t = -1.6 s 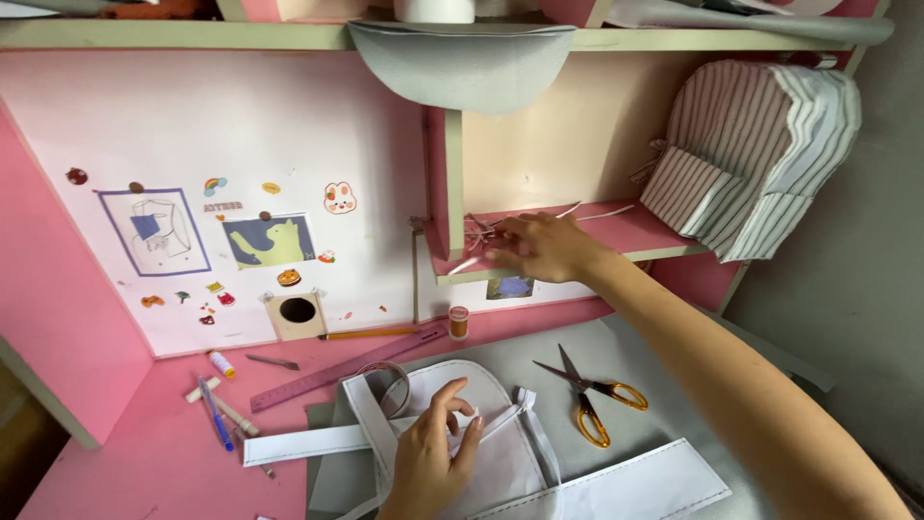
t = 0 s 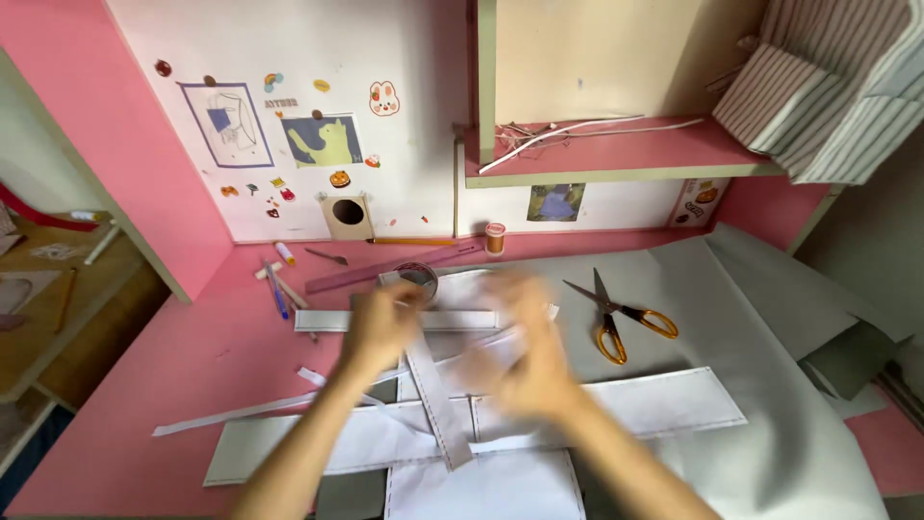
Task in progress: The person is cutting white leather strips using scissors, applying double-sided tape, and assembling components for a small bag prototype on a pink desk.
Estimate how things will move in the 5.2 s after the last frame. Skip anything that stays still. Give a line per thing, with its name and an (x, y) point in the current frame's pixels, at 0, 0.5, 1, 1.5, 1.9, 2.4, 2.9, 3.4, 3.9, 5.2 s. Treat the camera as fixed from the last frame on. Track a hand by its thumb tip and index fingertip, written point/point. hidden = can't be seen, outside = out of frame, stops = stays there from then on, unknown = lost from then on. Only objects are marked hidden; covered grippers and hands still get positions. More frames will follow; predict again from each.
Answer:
orange-handled scissors: (608, 308) (608, 308) (608, 308) (608, 308) (610, 303) (617, 302) (563, 262) (543, 270) (514, 296) (553, 283)
roll of double-sided tape: (416, 283) (416, 283) (416, 283) (416, 283) (409, 270) (470, 287) (492, 295) (502, 300) (478, 342) (517, 311)
white strip with dashed edges: (432, 387) (422, 353) (409, 333) (442, 414) (414, 408) stops
left hand: (416, 304)/(428, 296) (389, 298)/(373, 298) (393, 299)/(393, 256) (450, 415)/(475, 403) (431, 295)/(428, 291) (435, 278)/(450, 284) (471, 299)/(483, 290) (475, 309)/(495, 292) (477, 300)/(471, 325) (492, 313)/(497, 281)

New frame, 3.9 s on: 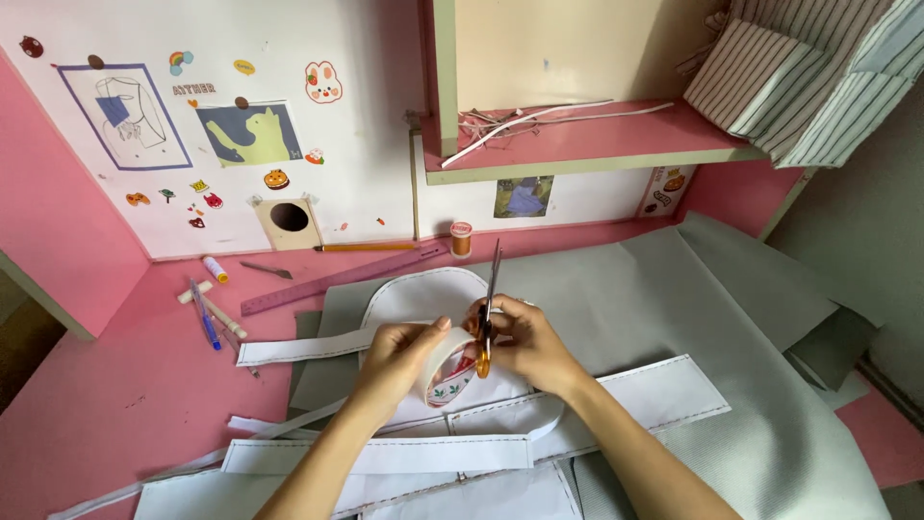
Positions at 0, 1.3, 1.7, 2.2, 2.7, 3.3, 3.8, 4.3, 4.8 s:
orange-handled scissors: (487, 313) (529, 295) (535, 301) (530, 302) (532, 301) (530, 295) (514, 302) (511, 303) (517, 290)
roll of double-sided tape: (449, 367) (491, 330) (494, 330) (492, 328) (494, 329) (492, 326) (476, 309) (470, 311) (414, 312)
left hand: (445, 321)/(440, 351) (464, 340)/(468, 302) (476, 350)/(464, 323) (474, 348)/(465, 323) (473, 345)/(460, 320) (447, 328)/(452, 329) (491, 355)/(437, 281) (469, 343)/(431, 282) (424, 323)/(416, 280)
right hand: (465, 350)/(470, 310) (499, 304)/(516, 282) (509, 307)/(524, 288) (509, 306)/(523, 288) (510, 309)/(522, 288) (504, 300)/(521, 286) (493, 312)/(500, 298) (494, 303)/(501, 283) (528, 323)/(515, 277)

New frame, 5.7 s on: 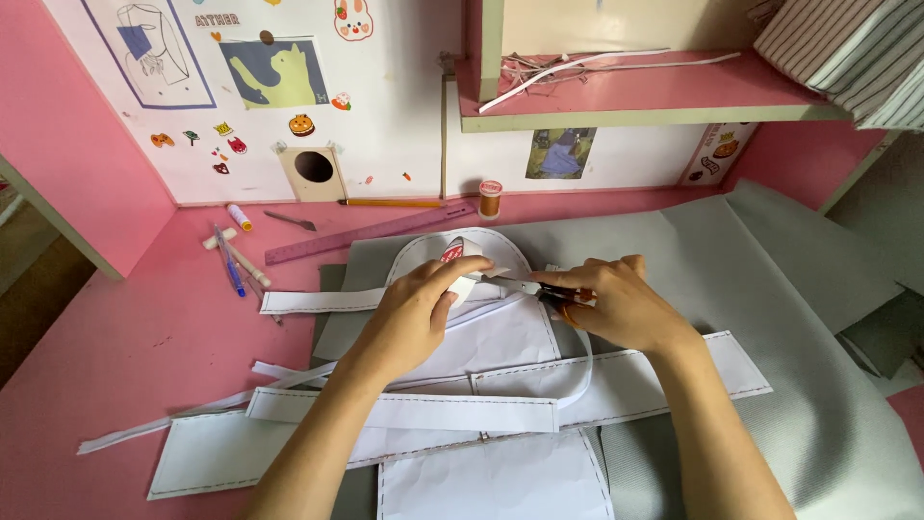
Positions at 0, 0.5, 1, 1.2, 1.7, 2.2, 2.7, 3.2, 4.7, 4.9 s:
orange-handled scissors: (539, 290) (529, 289) (528, 291) (525, 286) (522, 292) (553, 256) (550, 258) (542, 256) (512, 286) (514, 285)
roll of double-sided tape: (459, 269) (450, 266) (455, 279) (457, 280) (462, 281) (446, 306) (299, 309) (160, 311) stops
small rectangular piece of white tape: hidden hidden hidden hidden hidden (418, 221) (192, 228) (279, 217) (477, 232) (479, 232)
left hand: (452, 294)/(492, 256) (449, 289)/(484, 245) (448, 292)/(485, 244) (449, 295)/(488, 249) (453, 305)/(485, 251) (433, 274)/(413, 218) (206, 271)/(191, 226) (272, 230)/(274, 218) (473, 235)/(428, 205) (475, 235)/(429, 208)
right hand: (561, 313)/(533, 277) (551, 318)/(525, 282) (543, 321)/(520, 278) (541, 319)/(520, 279) (542, 315)/(516, 277) (571, 284)/(554, 244) (560, 282)/(551, 247) (549, 282)/(541, 243) (507, 309)/(487, 284) (509, 309)/(489, 282)

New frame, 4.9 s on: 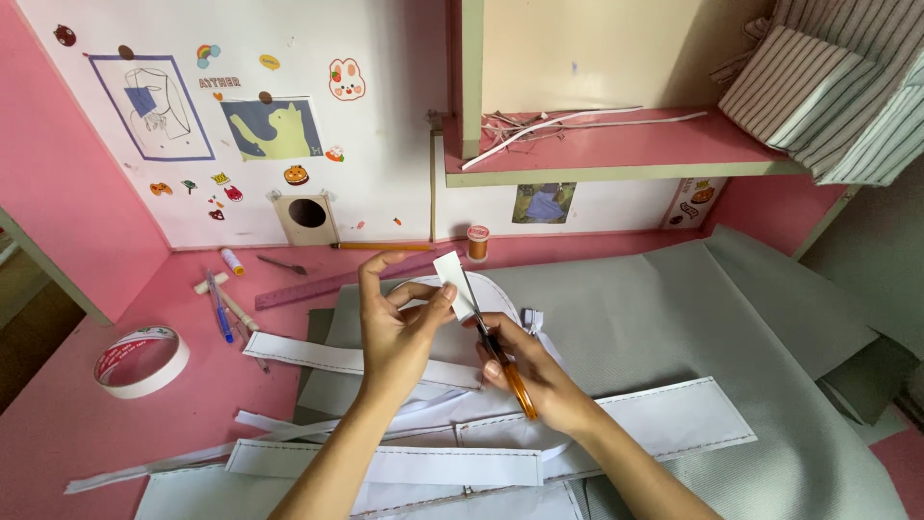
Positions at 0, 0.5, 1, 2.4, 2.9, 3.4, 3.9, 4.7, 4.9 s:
orange-handled scissors: (488, 338) (486, 339) (479, 338) (565, 285) (549, 301) (545, 303) (543, 303) (559, 283) (555, 285)
small rectangular piece of white tape: (455, 286) (451, 282) (445, 278) (464, 304) (490, 334) (489, 335) (471, 342) (437, 181) (432, 174)
thin sliver of white tape: hidden hidden hidden (490, 288) (498, 314) (505, 339) hidden hidden hidden
left hand: (451, 290)/(408, 262) (445, 288)/(405, 266) (438, 283)/(395, 256) (462, 303)/(437, 267) (487, 335)/(472, 294) (486, 333)/(472, 295) (479, 326)/(463, 297) (437, 196)/(403, 160) (441, 190)/(403, 158)
right hand: (483, 363)/(465, 335) (472, 368)/(461, 330) (470, 371)/(471, 323) (529, 300)/(549, 265) (513, 326)/(531, 279) (509, 333)/(523, 287) (526, 321)/(533, 284) (539, 308)/(547, 274) (538, 309)/(544, 274)

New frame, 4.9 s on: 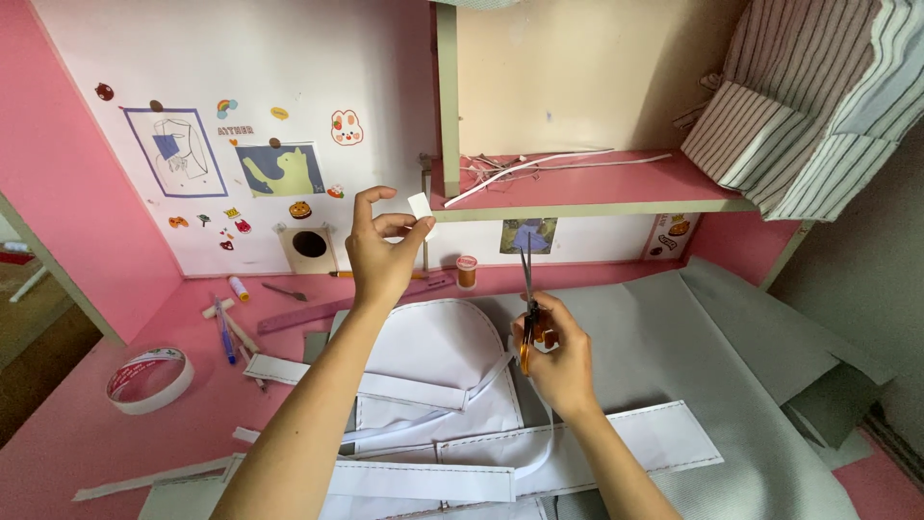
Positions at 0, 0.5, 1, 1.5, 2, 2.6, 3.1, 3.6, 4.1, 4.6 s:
orange-handled scissors: (530, 309) (541, 306) (513, 315) (497, 341) (557, 329) stops
white strip with dashed edges: (374, 480) (374, 480) (374, 480) (374, 480) (368, 477) (448, 393) (461, 385) stops
thin sliver of white tape: hidden (503, 341) (468, 350) (452, 384) (448, 352) (443, 315) (449, 306) (444, 309) (443, 307) (457, 317)
left hand: (427, 224)/(394, 196) (433, 271)/(372, 231) (465, 365)/(468, 358) (461, 387)/(459, 389) (434, 479)/(472, 392) (463, 371)/(446, 325) (469, 394)/(452, 311) (460, 391)/(448, 311) (459, 392)/(447, 311) (467, 393)/(459, 320)
right hand: (516, 331)/(521, 299) (508, 324)/(522, 292) (492, 345)/(492, 310) (480, 369)/(481, 322) (570, 355)/(578, 337) (469, 385)/(465, 338) (477, 378)/(481, 320) (473, 398)/(485, 310) (474, 400)/(499, 298) (476, 383)/(486, 310)

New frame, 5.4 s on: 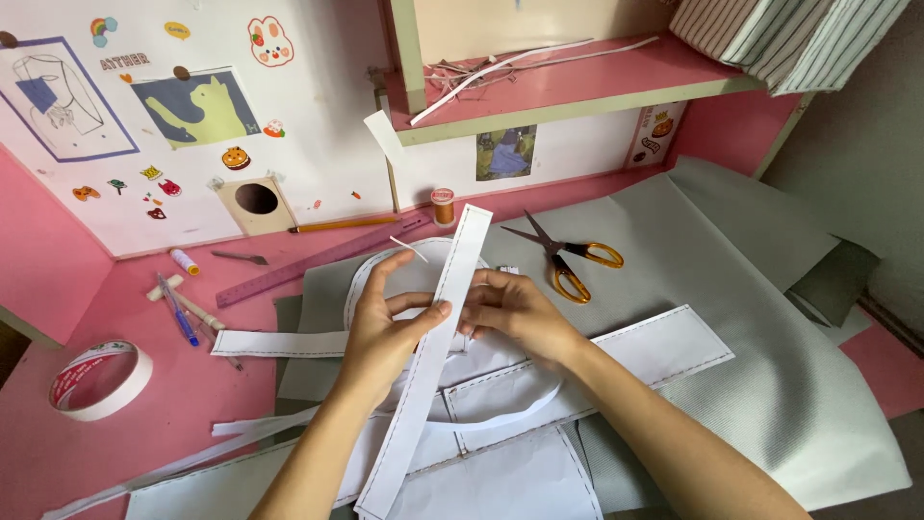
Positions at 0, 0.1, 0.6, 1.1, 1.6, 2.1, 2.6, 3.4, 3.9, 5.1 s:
white strip with dashed edges: (426, 358) (425, 358) (463, 305) (458, 309) (472, 292) (471, 296) (471, 294) (474, 295) (528, 248) (572, 250)
white strip with dashed edges: (333, 344) (333, 344) (333, 344) (333, 344) (333, 344) (333, 344) (333, 344) (333, 344) (333, 344) (352, 348)
thin sliver of white tape: (409, 248) (407, 248) (427, 255) (438, 248) (412, 240) (416, 245) (418, 249) (420, 254) (387, 247) (465, 288)
left hand: (444, 307)/(412, 256) (442, 306)/(408, 256) (468, 332)/(429, 266) (475, 344)/(444, 259) (467, 323)/(417, 249) (467, 325)/(421, 250) (464, 325)/(419, 251) (461, 331)/(420, 263) (434, 314)/(393, 255) (462, 313)/(466, 299)
right hand: (459, 314)/(452, 291) (460, 312)/(454, 302) (496, 264)/(494, 268) (468, 313)/(452, 276) (473, 306)/(462, 272) (475, 307)/(461, 277) (477, 309)/(461, 272) (475, 296)/(471, 282) (554, 236)/(557, 244) (481, 306)/(472, 288)

